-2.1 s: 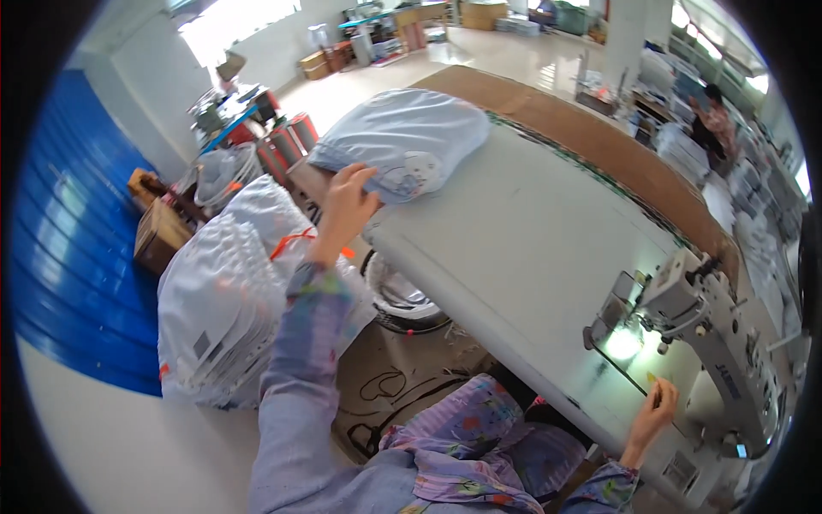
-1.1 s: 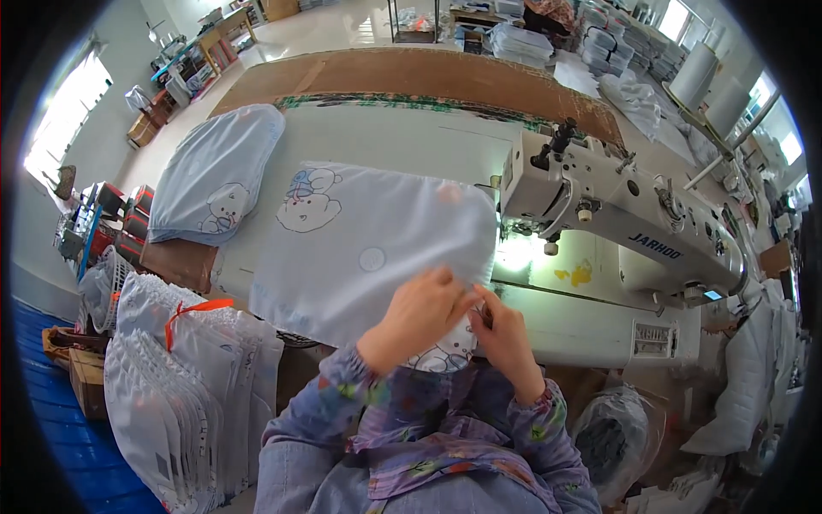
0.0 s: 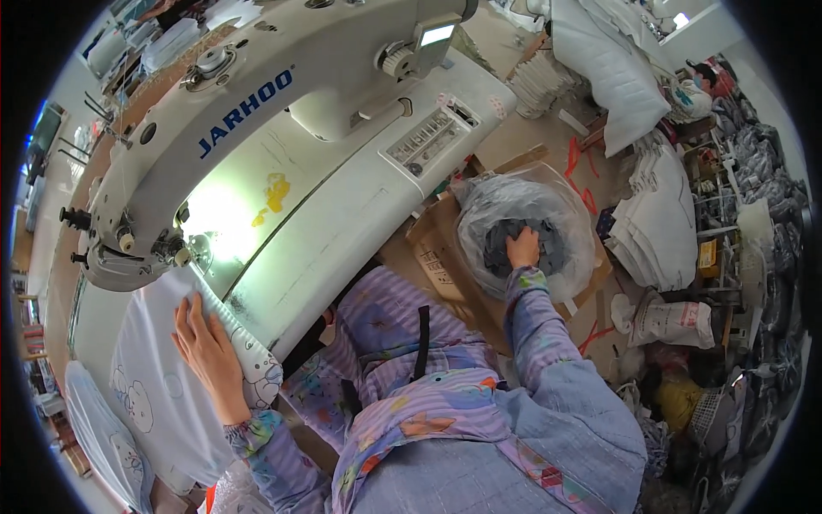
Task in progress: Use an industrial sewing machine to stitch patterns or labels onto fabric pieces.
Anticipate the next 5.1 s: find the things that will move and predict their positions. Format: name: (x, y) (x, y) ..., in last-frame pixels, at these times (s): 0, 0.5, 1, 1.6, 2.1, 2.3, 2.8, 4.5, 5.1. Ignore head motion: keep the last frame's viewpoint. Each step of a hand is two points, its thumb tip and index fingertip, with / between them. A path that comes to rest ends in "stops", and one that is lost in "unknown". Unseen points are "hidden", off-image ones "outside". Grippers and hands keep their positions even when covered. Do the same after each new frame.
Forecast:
light blue bear-print fabric piece: (173, 375) (178, 373) (178, 375) (178, 375) (178, 372) (172, 355) (170, 349) (236, 348) (268, 347)
small gray label: hidden (542, 240) (221, 309) (217, 303) (219, 292) (209, 268) (215, 270) (196, 262) (201, 263)
small dark thread snips: hidden hidden (244, 307) hidden hidden hidden hidden hidden (405, 329)
left hand: (208, 317)/(194, 297) (210, 316)/(197, 294) (215, 317)/(200, 298) (220, 314)/(210, 299) (221, 304)/(211, 289) (214, 283)/(203, 268) (216, 279)/(209, 265) (164, 333)/(158, 336) (228, 285)/(208, 269)
right hand: (513, 234)/(521, 235) (529, 235)/(534, 232) (248, 305)/(224, 312) (303, 355)/(277, 339) (272, 328)/(250, 312) (263, 299)/(245, 286) (264, 303)/(247, 287) (330, 384)/(296, 354) (387, 354)/(362, 332)

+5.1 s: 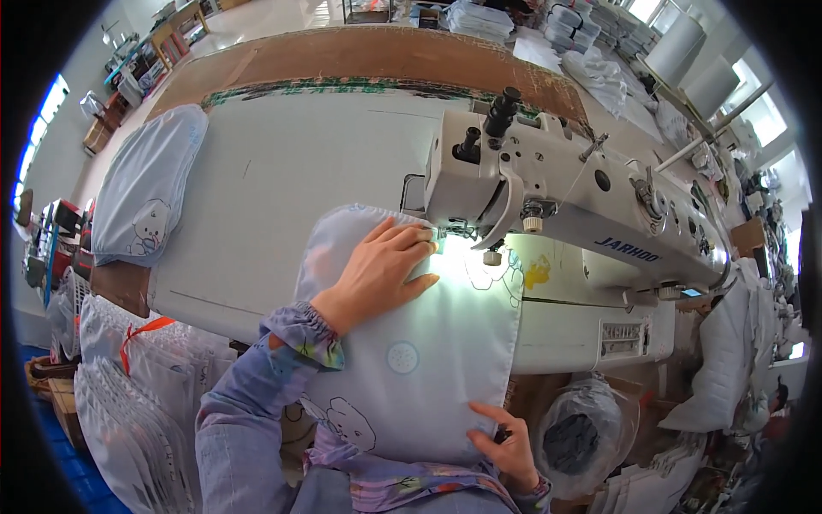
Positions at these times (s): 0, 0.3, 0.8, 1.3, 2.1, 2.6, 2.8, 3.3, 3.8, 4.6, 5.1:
light blue bear-print fabric piece: (405, 347) (411, 331) (472, 332) (506, 288) (501, 258) (416, 155) (417, 160) (417, 159) (413, 158) (414, 152) (417, 119)
small gray label: (434, 239) (436, 229) (435, 238) (434, 247) hidden hidden hidden (421, 237) (418, 236) (420, 225) hidden
small dark thread snips: (502, 434) (511, 423) hidden hidden hidden hidden (458, 259) (479, 269) (500, 279) (506, 275) (520, 261)
left hand: (434, 278)/(434, 249) (436, 262)/(432, 236) (427, 269)/(426, 250) (433, 301)/(433, 266) (441, 269)/(425, 240) (430, 259)/(430, 248) (432, 256)/(427, 251) (348, 186)/(334, 181) (359, 205)/(344, 204) (365, 193)/(350, 198) (346, 147)/(361, 117)
right hand: (471, 436)/(472, 407) (479, 422)/(480, 396) (576, 313)/(581, 294) (552, 323)/(584, 285) (518, 324)/(533, 287) (481, 262)/(492, 256) (460, 273)/(459, 248) (475, 272)/(483, 263) (485, 276)/(496, 265) (492, 274)/(499, 255) (509, 263)/(512, 250)

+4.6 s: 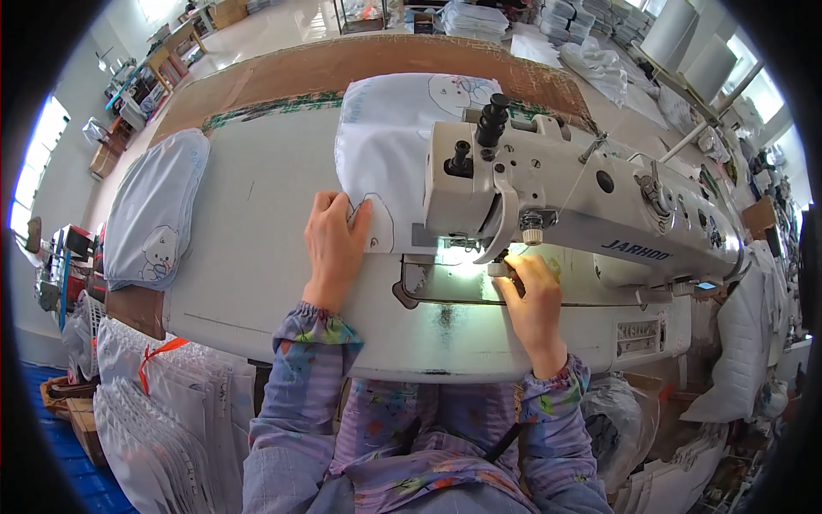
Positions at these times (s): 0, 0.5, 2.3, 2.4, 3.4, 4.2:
light blue bear-print fabric piece: (414, 161) (413, 128) hidden hidden (137, 459) (137, 459)
light blue bear-print fabric piece: (157, 209) (157, 209) (157, 209) (157, 209) (315, 268) (315, 289)
small gray label: hidden hidden hidden hidden (655, 416) (433, 289)
small dark thread snips: (514, 280) (529, 264) hidden hidden (650, 432) (453, 309)
left hand: (367, 207)/(352, 213) (342, 164)/(354, 131) (142, 237)/(139, 215) (134, 230)/(126, 209) (410, 286)/(417, 249) (411, 298)/(412, 267)
right hand: (500, 279)/(506, 260) (518, 267)/(519, 253) (638, 459)/(637, 459) (628, 456)/(628, 457) (648, 415)/(648, 416) (448, 305)/(434, 280)

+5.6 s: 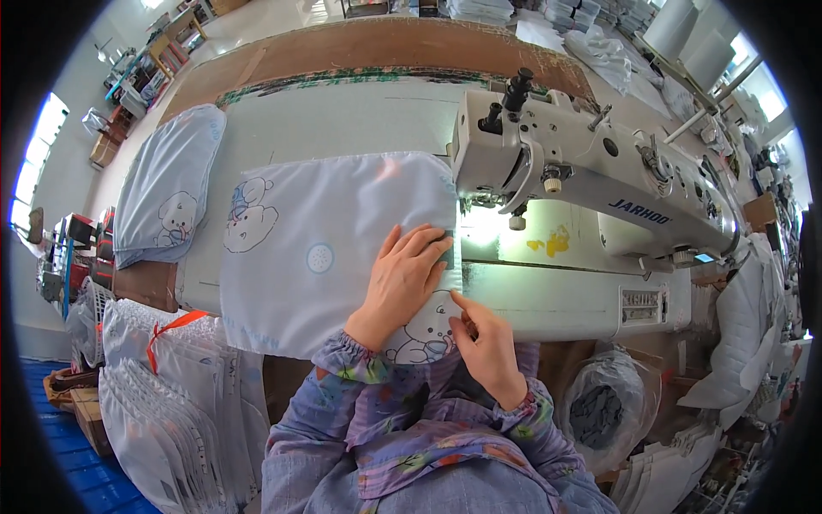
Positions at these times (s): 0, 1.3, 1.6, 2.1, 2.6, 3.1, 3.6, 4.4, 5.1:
light blue bear-print fabric piece: (334, 257) (344, 226) (346, 208) (355, 214) (455, 327) (442, 330) (441, 311) (516, 273) (517, 250)
small gray label: (448, 251) (460, 225) (457, 209) (452, 213) (446, 217) (452, 219) (456, 205) (457, 226) (459, 222)
small dark thread snips: (470, 329) hidden hidden hidden (568, 358) (545, 380) (544, 380) hidden hidden
left hand: (441, 263)/(448, 239) (445, 242)/(455, 233) (444, 222)/(453, 216) (377, 127)/(368, 125) (421, 261)/(416, 230) (457, 255)/(453, 224) (457, 236)/(450, 208) (463, 258)/(458, 227) (468, 253)/(455, 226)
right hand: (456, 318)/(455, 290) (463, 298)/(467, 268) (465, 276)/(469, 247) (420, 360)/(421, 311) (541, 354)/(543, 331) (519, 379)/(527, 346) (515, 384)/(518, 350) (568, 296)/(595, 254) (569, 293)/(585, 252)

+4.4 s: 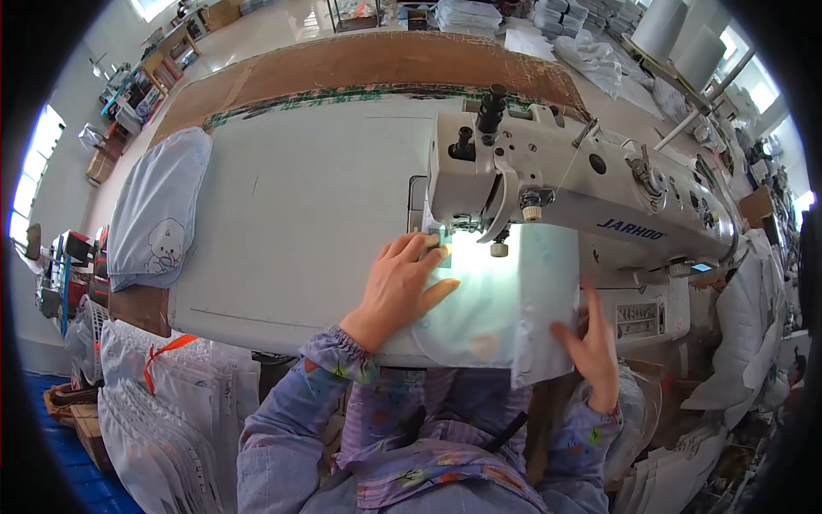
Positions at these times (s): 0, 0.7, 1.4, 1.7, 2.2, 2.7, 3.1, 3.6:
light blue bear-print fabric piece: (507, 293) (508, 270) (507, 253) (420, 152) (415, 162) (411, 165) (414, 162) (413, 154)
small gray label: (443, 249) (445, 245) hidden hidden hidden hidden (431, 240) (426, 228)
left hand: (450, 282)/(444, 251) (455, 277)/(441, 250) (453, 258)/(434, 231) (442, 251)/(438, 241) (441, 256)/(445, 248) (448, 261)/(440, 256) (411, 231)/(409, 225) (423, 241)/(433, 234)
right hand: (560, 316)/(587, 272) (561, 312)/(577, 270) (563, 323)/(571, 278) (565, 235)/(570, 229) (495, 263)/(505, 247) (486, 272)/(493, 256) (472, 265)/(478, 252) (497, 267)/(505, 250)

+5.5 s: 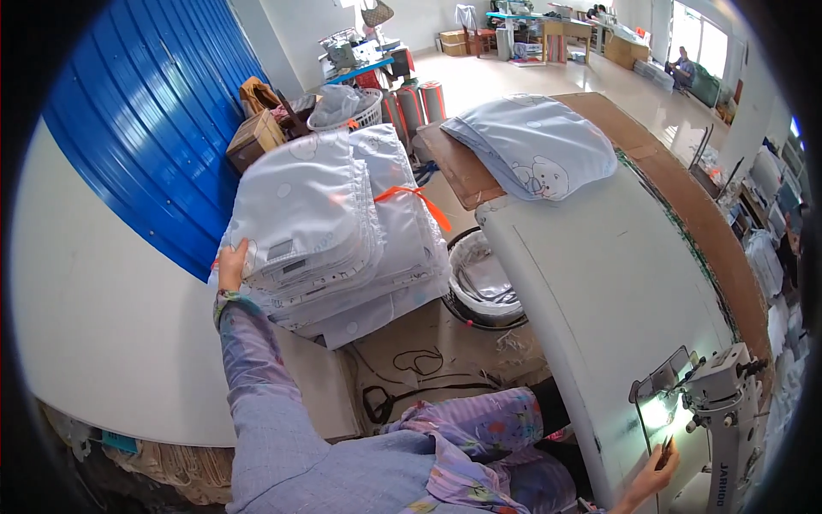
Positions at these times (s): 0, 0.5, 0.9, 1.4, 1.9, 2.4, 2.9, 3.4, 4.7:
light blue bear-print fabric piece: (298, 212) (482, 253) stops
light blue bear-print fabric piece: (533, 144) (533, 144) (535, 132) (612, 284) (606, 322) (596, 324) (594, 321) (606, 330) (617, 330)
small gray label: hidden hidden hidden hidden hidden hidden outside (631, 412) (654, 405)
small dark thread snips: (664, 454) (648, 479) hidden hidden hidden hidden hidden hidden hidden
left hand: (244, 237)/(246, 244) (501, 200)/(504, 173) (518, 176)/(531, 166) (605, 344)/(607, 338) (629, 387)/(651, 369) (632, 412)/(653, 391) (628, 397)/(647, 388) (632, 402)/(643, 399) (646, 400)/(655, 401)
right hand: (664, 450)/(673, 443) (649, 475)/(657, 470) outside outside outside outside outside (632, 415)/(626, 423) (626, 437)/(638, 429)

